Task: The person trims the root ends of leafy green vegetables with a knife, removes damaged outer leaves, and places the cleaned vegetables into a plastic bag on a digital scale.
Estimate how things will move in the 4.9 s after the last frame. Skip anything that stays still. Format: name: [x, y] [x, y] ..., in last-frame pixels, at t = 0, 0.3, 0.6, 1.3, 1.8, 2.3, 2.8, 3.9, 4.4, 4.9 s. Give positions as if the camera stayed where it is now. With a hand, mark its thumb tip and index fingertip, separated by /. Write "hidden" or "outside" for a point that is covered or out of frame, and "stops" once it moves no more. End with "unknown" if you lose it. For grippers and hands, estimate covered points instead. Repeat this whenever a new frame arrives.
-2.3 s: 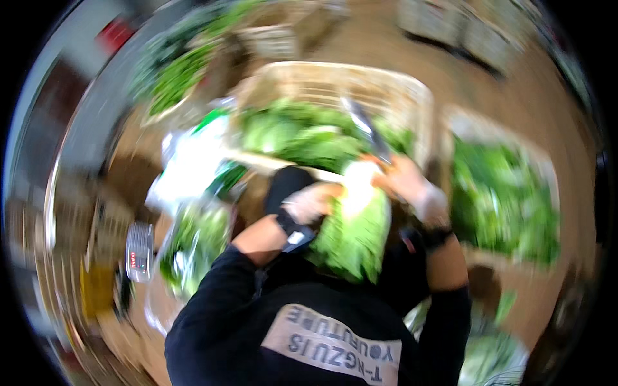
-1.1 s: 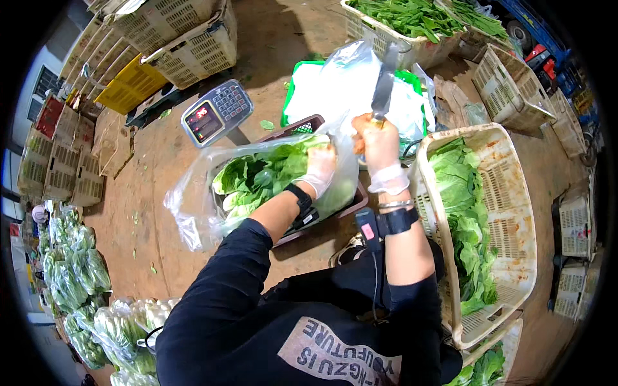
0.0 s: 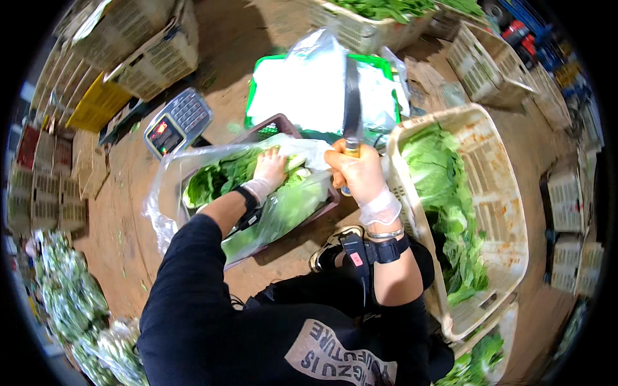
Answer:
kitchen knife: [352, 118] [412, 146] [516, 283] [517, 309] [524, 320] [507, 359] [502, 361] [504, 379] [503, 376] [508, 373]
leafy cabbage head: hidden [449, 214] [449, 214] [435, 204] [512, 306] [510, 348] [498, 362] outside [482, 376] [489, 374]
left hand: [285, 170]/[279, 152] [286, 162]/[292, 147] [297, 253]/[298, 237] [438, 251]/[446, 227] [493, 314]/[532, 293] [498, 351]/[521, 337] [486, 365]/[508, 355] outside/[494, 380] [485, 376]/[506, 360] [494, 375]/[500, 365]
right hand: [321, 155]/[324, 158] [397, 183]/[398, 175] [499, 288]/[496, 285] [504, 317]/[502, 316] [518, 322]/[520, 308] [495, 367]/[501, 368] [490, 372]/[492, 372] [491, 382]/[493, 379] [496, 372]/[497, 368] [495, 376]/[500, 371]

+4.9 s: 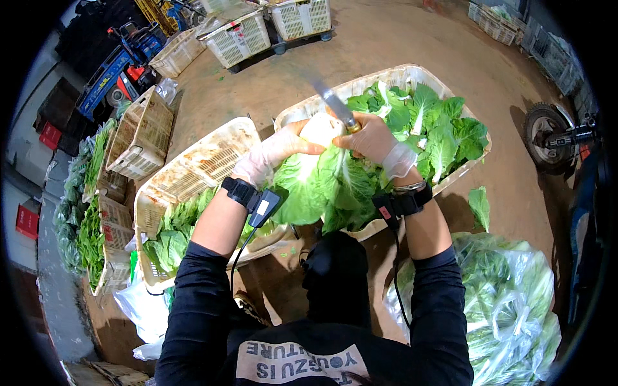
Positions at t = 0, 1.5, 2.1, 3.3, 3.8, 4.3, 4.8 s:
kitchen knife: [338, 108] [186, 376] [214, 380] [206, 370] [211, 364] [164, 263] [244, 183]
clear plastic bag: [158, 352] [158, 352] outside outside [160, 350] stops
leafy cabbage head: [314, 169] outside outside outside outside stops
leafy cabbage head: hidden hidden hidden hidden hidden [167, 263] [197, 239]
left hand: [325, 149]/[330, 131] outside outside outside [239, 384]/outside outside [200, 220]/[194, 219]
right hand: [337, 139]/[337, 126] [200, 380]/[188, 375] [229, 384]/[226, 381] [213, 369]/[197, 367] [219, 361]/[221, 359] [185, 286]/[183, 276] [243, 196]/[252, 190]

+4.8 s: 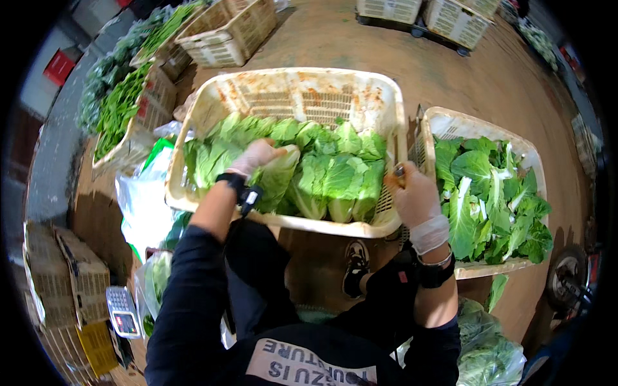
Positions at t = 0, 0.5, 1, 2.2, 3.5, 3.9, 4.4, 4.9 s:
kitchen knife: [399, 166] [386, 165] [452, 173] [437, 164] [215, 224] [498, 151] [252, 226] [280, 208]
leafy cabbage head: [275, 176] [318, 146] [437, 178] [338, 298] [224, 334] [199, 298] [155, 356] [162, 335]
loose cabbage leaf: hidden hidden hidden hidden [353, 278] [479, 186] stops
left hand: [286, 154]/[274, 146] [314, 155]/[314, 121] [430, 187]/[437, 158] [287, 227]/[294, 133] [243, 293]/[247, 236] [175, 231]/[195, 219] [125, 320]/[130, 305] [172, 349]/[172, 342]
right hand: [390, 179]/[401, 179] [393, 185]/[403, 185] [456, 201]/[461, 205] [425, 187]/[423, 186] [287, 274]/[284, 261] [488, 173]/[501, 140] [263, 251]/[258, 230] [282, 234]/[279, 222]

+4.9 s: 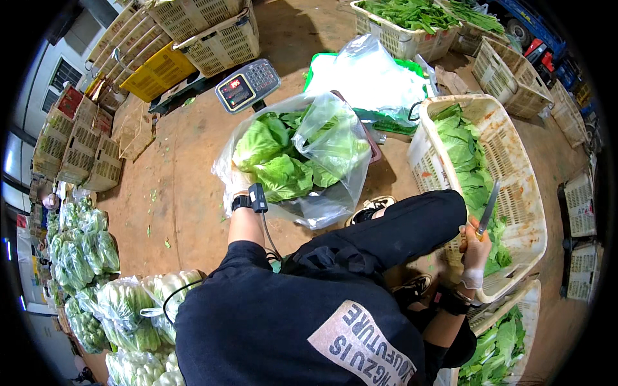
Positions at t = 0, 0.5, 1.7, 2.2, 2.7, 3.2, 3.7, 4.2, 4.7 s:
kitchen knife: [487, 214] [486, 215] [520, 267] [513, 280] [517, 278] [536, 270] [541, 305] [527, 334] [515, 360]
leafy cabbage head: hidden hidden [468, 144] [444, 139] [468, 139] [530, 223] [525, 277] [521, 319] [520, 314]
left hand: [240, 157]/[248, 154] [241, 155]/[246, 155] [446, 127]/[443, 131] [435, 160]/[426, 148] [469, 143]/[459, 143] [535, 227]/[531, 238] [522, 298]/[543, 287] [517, 344]/[523, 341] [509, 343]/[522, 342]
right hand: [470, 225]/[471, 217] [471, 227]/[472, 222] [510, 275]/[512, 276] [506, 280]/[509, 280] [509, 277]/[512, 276] [528, 260]/[529, 256] [533, 304]/[531, 301] [513, 347]/[514, 351] [505, 357]/[505, 359]

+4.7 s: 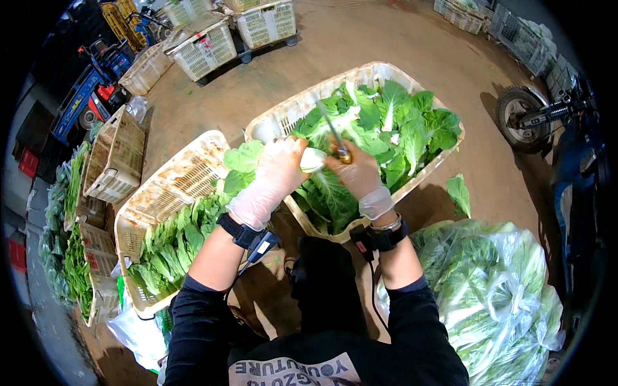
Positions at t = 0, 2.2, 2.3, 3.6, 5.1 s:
kitchen knife: [334, 135] [237, 170] [244, 165] [240, 183] [214, 191]
leafy cabbage head: [275, 162] outside outside outside hidden
left hand: [307, 169]/[302, 146] outside outside outside [168, 282]/[170, 292]
right hand: [329, 162]/[336, 153] [251, 185]/[252, 180] [256, 180]/[258, 175] [253, 196]/[255, 193] [219, 215]/[224, 213]

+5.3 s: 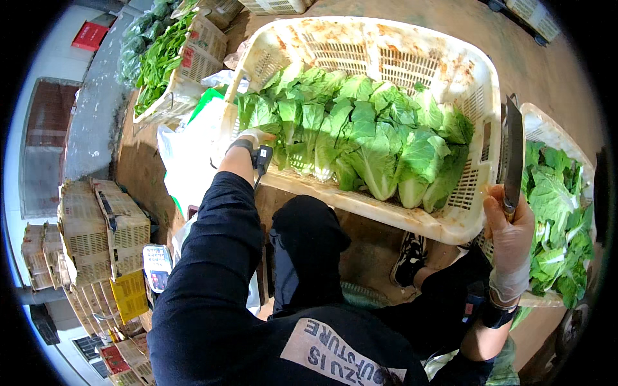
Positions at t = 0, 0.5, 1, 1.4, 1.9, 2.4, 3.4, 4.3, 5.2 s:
kitchen knife: [513, 169] [490, 164] [543, 184] [564, 213] [589, 244] [565, 243] [555, 268] [229, 218] [173, 228]
clear plastic bag: [220, 292] [220, 292] [220, 292] [220, 292] [220, 292] [220, 292] [220, 292] [220, 292] [164, 319]
leafy cabbage head: [259, 119] [235, 99] [475, 106] [532, 143] [575, 214] [541, 210] [539, 286] [177, 327] [227, 254]
left hand: [274, 139]/[263, 144] [233, 100]/[244, 97] [465, 132]/[474, 109] [537, 140]/[541, 135] [552, 247]/[584, 211] [548, 243]/[564, 211] [563, 270]/[582, 199] [148, 329]/[148, 309] [210, 230]/[208, 224]
right hand: [486, 198]/[488, 194] [467, 204]/[470, 182] [517, 184]/[513, 183] [574, 205]/[561, 192] [580, 234]/[580, 223] [551, 270]/[555, 274] [543, 273]/[540, 269] [236, 245]/[238, 226] [183, 243]/[178, 237]

